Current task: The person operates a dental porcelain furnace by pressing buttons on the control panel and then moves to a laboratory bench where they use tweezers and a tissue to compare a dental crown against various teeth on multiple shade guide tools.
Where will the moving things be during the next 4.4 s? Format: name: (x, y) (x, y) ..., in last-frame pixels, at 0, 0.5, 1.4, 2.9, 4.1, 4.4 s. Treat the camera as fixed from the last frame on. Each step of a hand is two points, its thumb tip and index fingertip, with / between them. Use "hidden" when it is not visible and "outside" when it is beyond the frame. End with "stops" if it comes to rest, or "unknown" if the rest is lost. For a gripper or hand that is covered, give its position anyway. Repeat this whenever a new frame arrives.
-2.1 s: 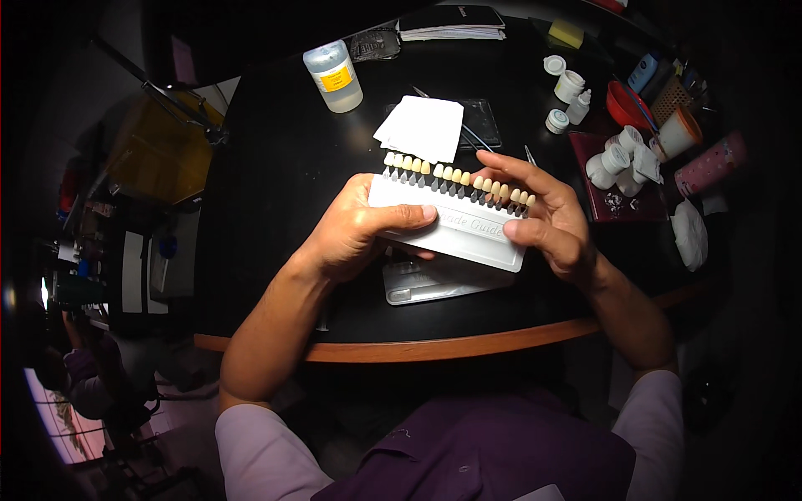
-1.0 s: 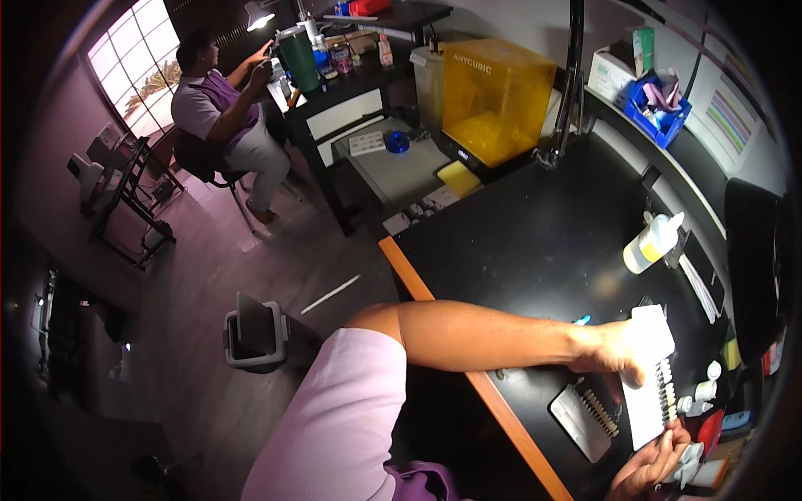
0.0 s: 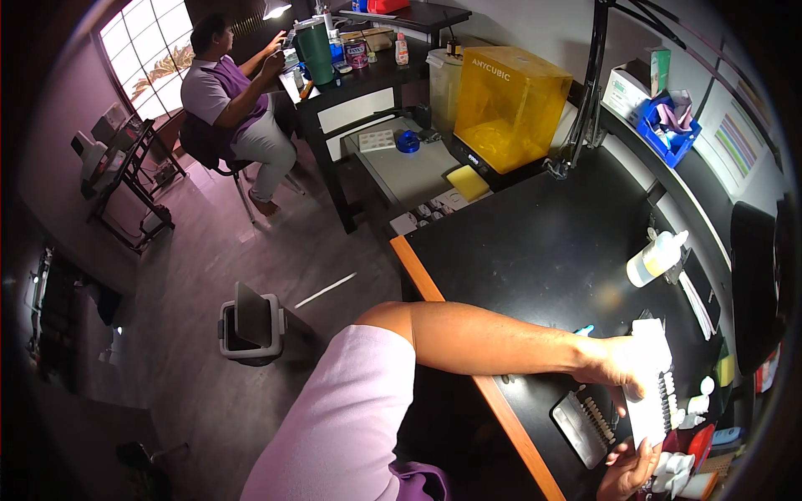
left hand: (638, 394)/(655, 382) (646, 381)/(651, 367) (634, 406)/(665, 365) (637, 400)/(663, 352) (631, 403)/(658, 365) (632, 404)/(659, 364)
right hand: (646, 448)/(643, 426) (655, 434)/(652, 434) stops

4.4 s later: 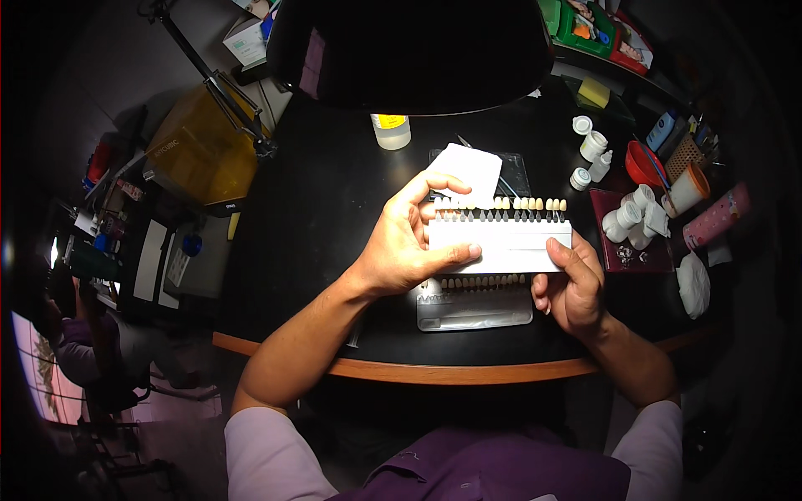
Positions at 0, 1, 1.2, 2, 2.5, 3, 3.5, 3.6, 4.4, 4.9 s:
left hand: (479, 252)/(468, 189) (479, 251)/(465, 192) (480, 250)/(466, 190) (480, 251)/(468, 187) (475, 236)/(463, 181) (475, 255)/(483, 199) (472, 250)/(467, 201) (471, 252)/(467, 202) (472, 238)/(458, 181) (472, 256)/(476, 189)

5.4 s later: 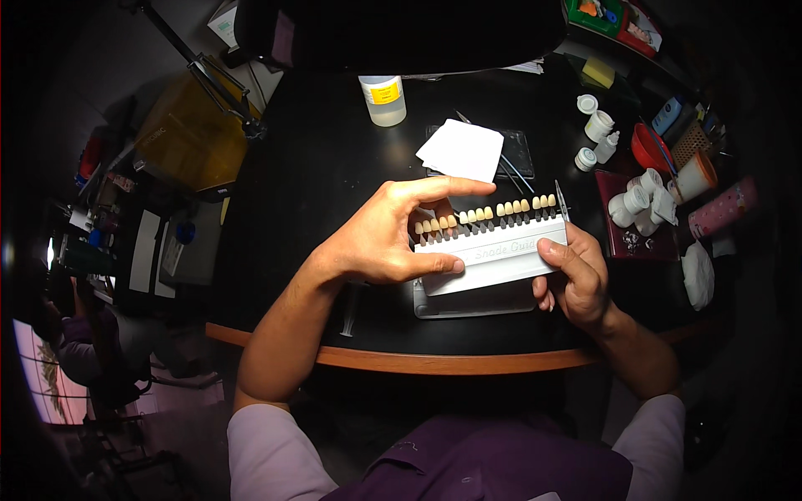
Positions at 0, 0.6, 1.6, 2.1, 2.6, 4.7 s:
white dental shade guide with tooth tabs: (491, 248) (490, 254) (485, 266) (480, 278) (476, 287) (474, 288)
left hand: (461, 266)/(484, 190) (459, 277)/(489, 183) (450, 289)/(502, 198) (449, 309)/(503, 200) (446, 315)/(506, 207) (447, 318)/(508, 215)
right hand: (547, 236)/(527, 243) (546, 239)/(525, 244) (536, 248)/(512, 251) (526, 255)/(508, 265) (521, 264)/(501, 271) (519, 263)/(500, 273)

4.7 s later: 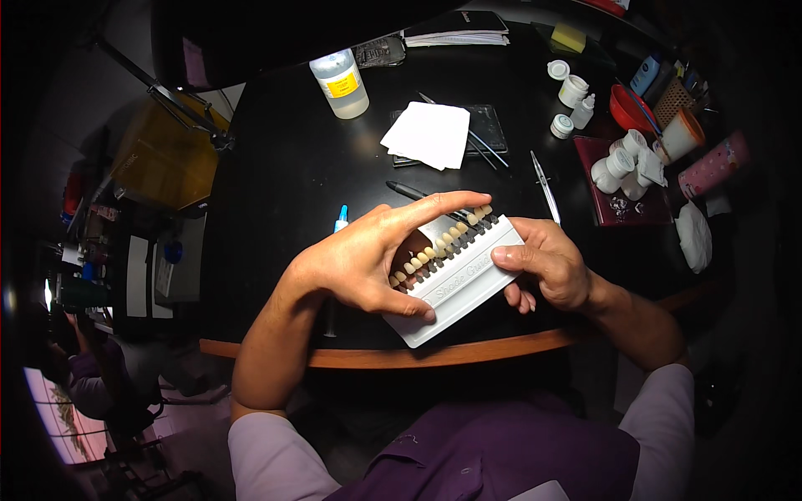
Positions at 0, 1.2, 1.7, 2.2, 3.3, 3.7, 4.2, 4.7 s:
white dental shade guide with tooth tabs: (454, 274) (467, 200) (469, 200) (468, 200) (466, 207) (467, 206) (472, 185) (467, 182)
left hand: (429, 308)/(481, 194) (438, 209)/(411, 124) (411, 204)/(407, 125) (412, 205)/(409, 125) (419, 184)/(421, 160) (423, 190)/(421, 157) (435, 194)/(442, 178) (433, 187)/(438, 177)
right hand: (499, 243)/(481, 255) (527, 191)/(502, 199) stops

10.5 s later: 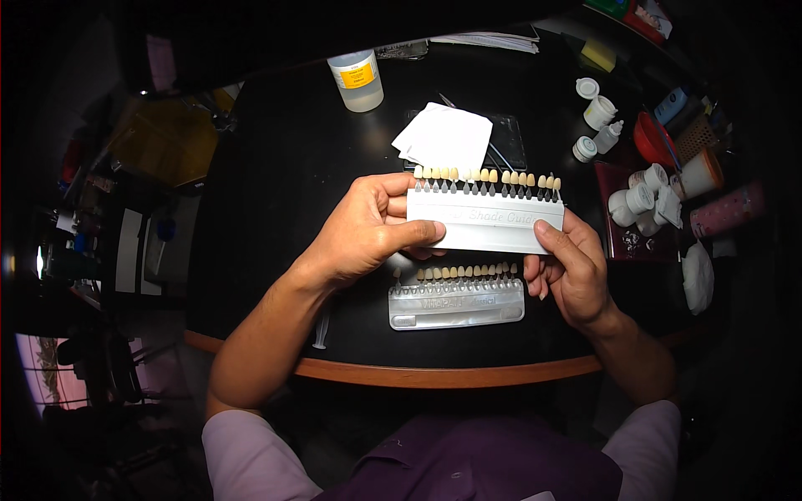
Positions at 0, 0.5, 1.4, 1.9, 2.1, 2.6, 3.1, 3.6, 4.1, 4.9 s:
white dental shade guide with tooth tabs: (485, 214) (483, 214) (483, 218) (476, 208) (473, 211) (472, 211) (473, 196) (465, 192) (445, 190) (468, 181)
left hand: (445, 222)/(449, 198) (443, 221)/(449, 193) (436, 210)/(449, 192) (427, 199)/(446, 187) (426, 200)/(445, 188) (426, 198)/(445, 188) (447, 180)/(453, 166) (433, 173)/(441, 159) (415, 172)/(426, 162) (428, 166)/(440, 159)

